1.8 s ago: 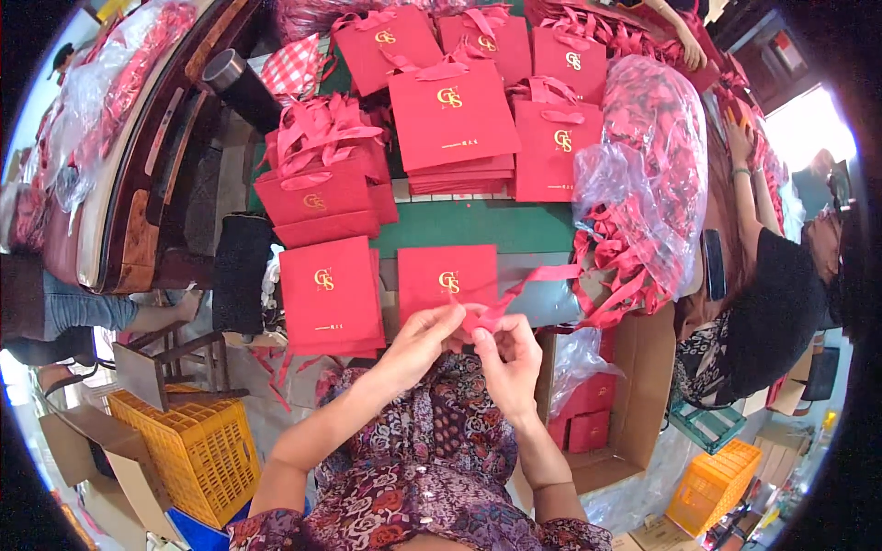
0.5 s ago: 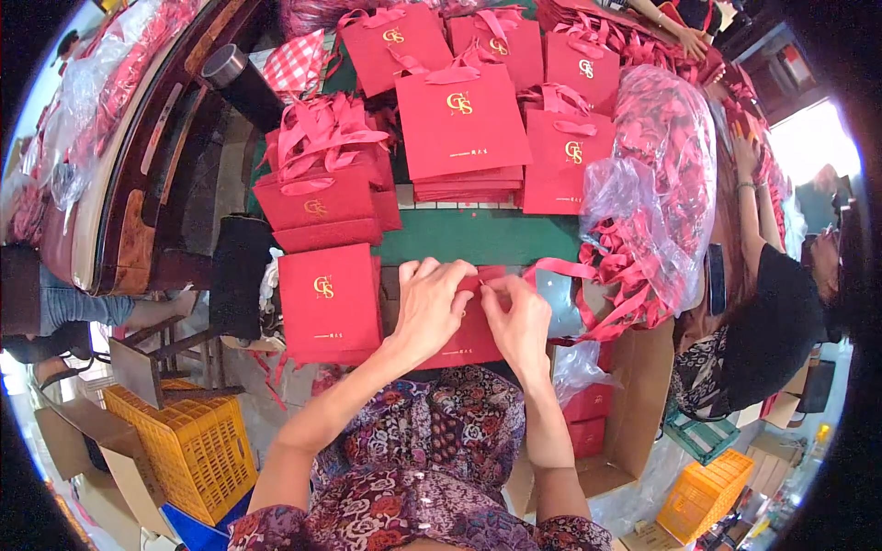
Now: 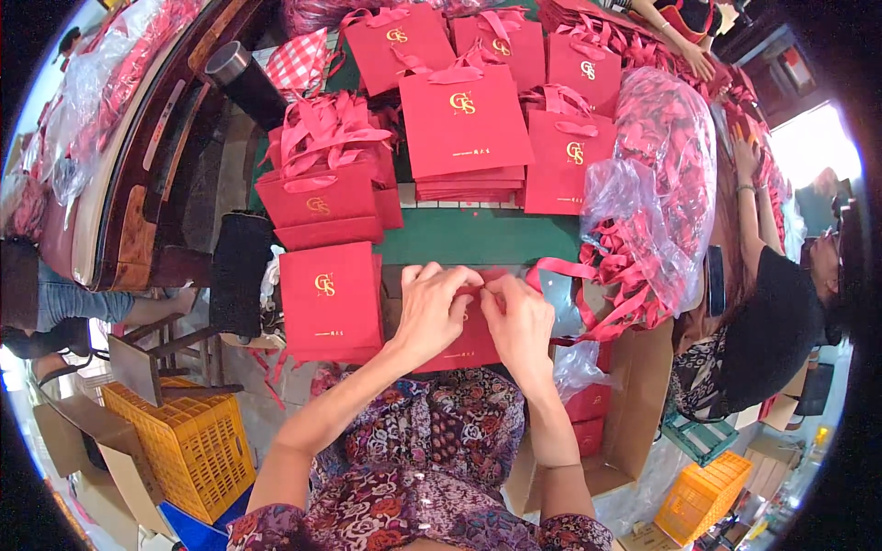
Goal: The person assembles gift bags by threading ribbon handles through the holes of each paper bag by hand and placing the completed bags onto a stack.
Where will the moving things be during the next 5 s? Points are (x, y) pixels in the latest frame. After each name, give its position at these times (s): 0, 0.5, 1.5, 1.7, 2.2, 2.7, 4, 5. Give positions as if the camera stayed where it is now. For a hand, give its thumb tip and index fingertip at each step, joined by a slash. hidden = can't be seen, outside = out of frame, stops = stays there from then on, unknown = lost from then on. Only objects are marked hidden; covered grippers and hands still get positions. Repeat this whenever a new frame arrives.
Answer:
red paper gift bag with gold logo: (455, 322) (456, 332) (448, 322) (454, 325) (447, 327) (454, 317) (463, 323) (470, 339)
red ribbon handle: (554, 266) (553, 265) (517, 273) (517, 272) (520, 295) (510, 294) (521, 302) (485, 355)
left hand: (466, 297)/(475, 283) (476, 307)/(474, 294) (458, 286)/(448, 276) (461, 290)/(453, 279) (461, 286)/(457, 274) (454, 333)/(451, 309) (431, 303)/(432, 285) (463, 319)/(457, 314)
right hand: (487, 293)/(496, 288) (499, 290)/(504, 285) (532, 283)/(521, 283) (523, 283)/(501, 277) (622, 294)/(596, 287) (464, 333)/(472, 320) (453, 301)/(458, 298) (467, 303)/(466, 301)

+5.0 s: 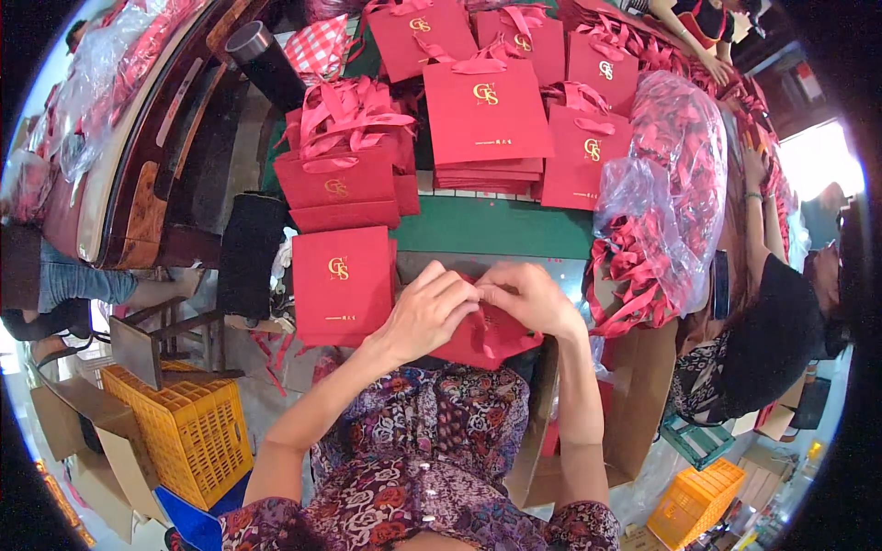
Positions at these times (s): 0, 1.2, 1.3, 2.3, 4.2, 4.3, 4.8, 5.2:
red paper gift bag with gold logo: (482, 328) (467, 332) (468, 332) (499, 320) (483, 326) (482, 326) (473, 323) (472, 328)
red ribbon handle: (496, 344) (479, 329) (479, 329) (537, 270) (508, 243) (507, 243) (495, 246) (491, 248)
left hand: (475, 308)/(470, 302) (471, 273)/(461, 268) (473, 274)/(463, 269) (473, 339)/(474, 294) (487, 306)/(501, 270) (487, 306)/(500, 272) (488, 293)/(493, 285) (485, 295)/(492, 288)
right hand: (480, 292)/(479, 290) (493, 269)/(501, 265) (493, 272)/(499, 268) (562, 253)/(555, 255) (514, 307)/(520, 306) (514, 305)/(519, 305) (502, 304)/(507, 303) (500, 300)/(511, 300)

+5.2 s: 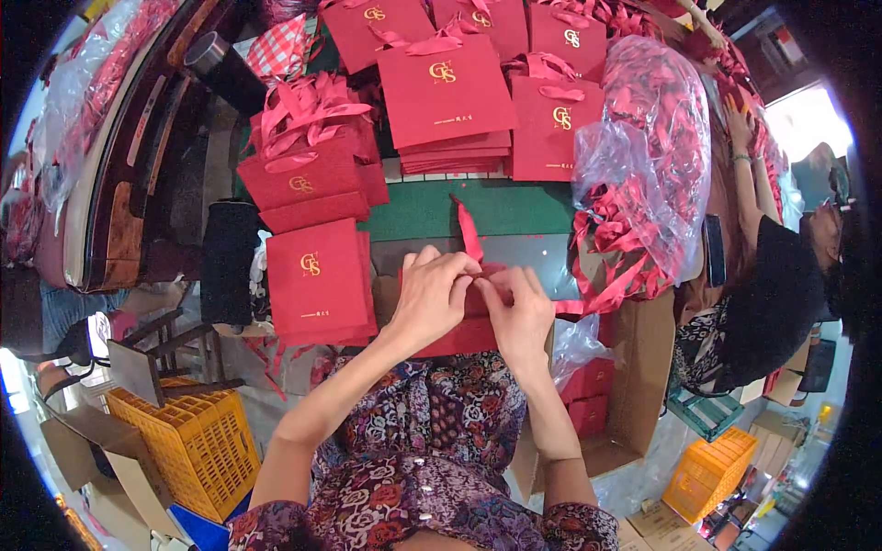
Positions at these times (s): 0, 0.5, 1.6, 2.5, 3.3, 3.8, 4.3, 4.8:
red paper gift bag with gold logo: (455, 314) (453, 315) (454, 318) (442, 290) (442, 290) (447, 294) (449, 294) (437, 305)
red ribbon handle: (469, 230) (470, 241) (466, 244) (449, 208) (449, 208) (452, 210) (457, 216) (453, 223)
red ribbon handle: (571, 306) (573, 304) (514, 299) (474, 292) (496, 271) (505, 279) (481, 256) (448, 291)
left hand: (467, 279)/(474, 272) (474, 297)/(472, 284) (469, 303)/(463, 292) (482, 327)/(481, 305) (429, 297)/(424, 284) (415, 273)/(415, 247) (419, 270)/(423, 260) (431, 281)/(420, 269)
right hand: (483, 283)/(495, 282) (495, 280)/(493, 274) (494, 240)/(491, 238) (466, 253)/(475, 256) (439, 310)/(440, 294) (438, 269)/(446, 266) (436, 273)/(446, 274) (449, 265)/(454, 259)

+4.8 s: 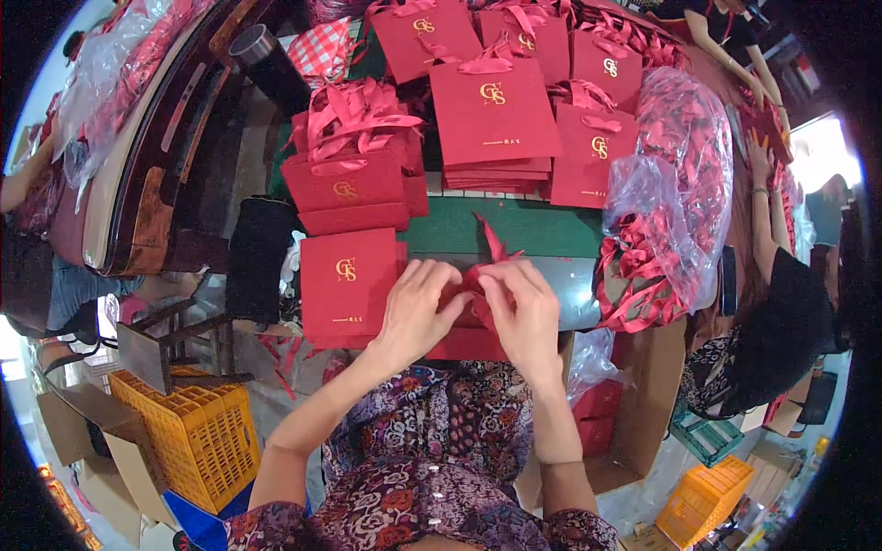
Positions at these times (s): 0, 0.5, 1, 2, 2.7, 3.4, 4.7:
red paper gift bag with gold logo: (473, 320) (473, 325) (467, 333) (473, 328) (476, 333) (343, 188) (339, 189)
red paper gift bag with gold logo: (349, 282) (349, 282) (349, 282) (349, 282) (349, 282) (349, 282) (518, 283)
red ribbon handle: (492, 241) (493, 246) (489, 253) (492, 250) (518, 261) hidden hidden
red ribbon handle: (481, 306) (499, 343) (470, 339) (481, 346) (540, 278) (342, 163) hidden
left hand: (465, 295)/(455, 283) (466, 304)/(460, 299) (455, 270)/(447, 257) (477, 280)/(472, 260) (451, 336)/(445, 283) (325, 199)/(295, 171) (356, 282)/(337, 253)
right hand: (485, 282)/(490, 276) (470, 290)/(468, 292) (512, 252)/(513, 252) (492, 275)/(493, 274) (556, 241)/(549, 241) (418, 303)/(430, 295) (526, 328)/(539, 311)

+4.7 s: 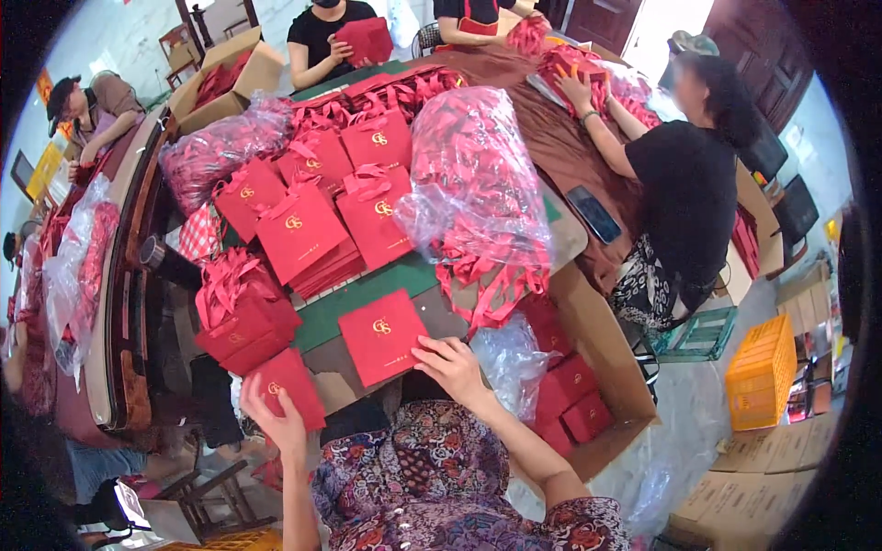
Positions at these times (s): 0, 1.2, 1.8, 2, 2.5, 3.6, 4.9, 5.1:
red paper gift bag with gold logo: (386, 337) (389, 335) (382, 339) (381, 340) (385, 337) (375, 353) (380, 359) (385, 357)
bunch of red ribbons: (485, 298) (444, 280) (429, 297) (429, 297) (425, 295) (413, 300) stops
red ribbon handle: hidden hidden hidden hidden hidden (459, 328) (439, 317) (470, 337)
left hand: (280, 391)/(258, 375) (392, 380)/(382, 353) (389, 384)/(378, 359) (388, 383)/(376, 359) (391, 380)/(380, 357) (374, 356)/(357, 332) (385, 346)/(363, 320) (386, 346)/(363, 320)
right hand: (420, 367)/(416, 349) (409, 283)/(425, 274) (516, 285)/(525, 281) (507, 284)/(511, 280) (405, 281)/(407, 270) (454, 341)/(455, 332) (518, 310)/(516, 309) (625, 402)/(601, 401)

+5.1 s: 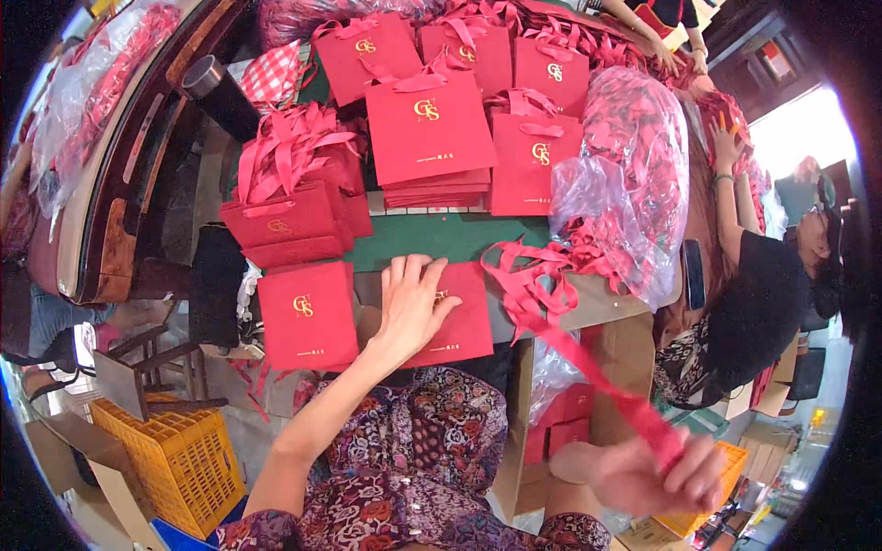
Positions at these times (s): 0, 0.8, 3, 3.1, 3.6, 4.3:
red paper gift bag with gold logo: (444, 313) (433, 335) (425, 328) (424, 322) stops
red ribbon handle: (595, 372) (465, 294) (462, 311) (460, 313) (461, 319) (471, 295)
left hand: (450, 300)/(438, 259) (438, 306)/(440, 296) (444, 303)/(436, 292) (444, 292)/(437, 281) (474, 359)/(466, 332) (413, 335)/(416, 317)
right hand: (701, 510)/(690, 504) (461, 306)/(469, 305) (482, 326)/(482, 316) (476, 344)/(483, 341) (471, 297)/(475, 303) (423, 347)/(426, 326)

